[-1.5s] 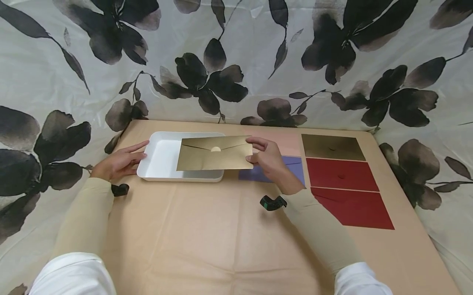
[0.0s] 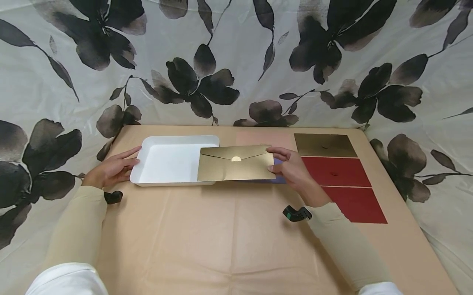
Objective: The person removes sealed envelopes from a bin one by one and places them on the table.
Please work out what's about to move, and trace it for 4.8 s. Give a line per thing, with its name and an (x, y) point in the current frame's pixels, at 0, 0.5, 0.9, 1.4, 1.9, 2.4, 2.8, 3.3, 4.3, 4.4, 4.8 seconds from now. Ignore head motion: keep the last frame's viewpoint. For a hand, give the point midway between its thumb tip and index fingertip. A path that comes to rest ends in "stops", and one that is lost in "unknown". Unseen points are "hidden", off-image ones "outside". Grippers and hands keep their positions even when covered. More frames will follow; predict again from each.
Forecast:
gold envelope with round seal: (236, 164) (243, 167) (249, 170) (253, 173) (257, 177) (259, 180) (262, 182) (264, 186) (267, 195) (267, 196) (267, 201)
right hand: (267, 158) (274, 162) (279, 166) (283, 169) (287, 172) (290, 175) (292, 177) (293, 181) (296, 190) (296, 191) (296, 196)

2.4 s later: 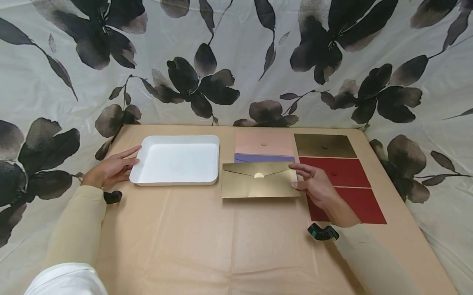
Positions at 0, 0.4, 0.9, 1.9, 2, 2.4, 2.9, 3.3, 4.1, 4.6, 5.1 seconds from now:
gold envelope with round seal: (259, 180) (262, 183) (264, 187) (267, 195) (267, 196) (267, 201) stops
right hand: (290, 175) (292, 177) (293, 182) (296, 190) (296, 191) (297, 197) stops

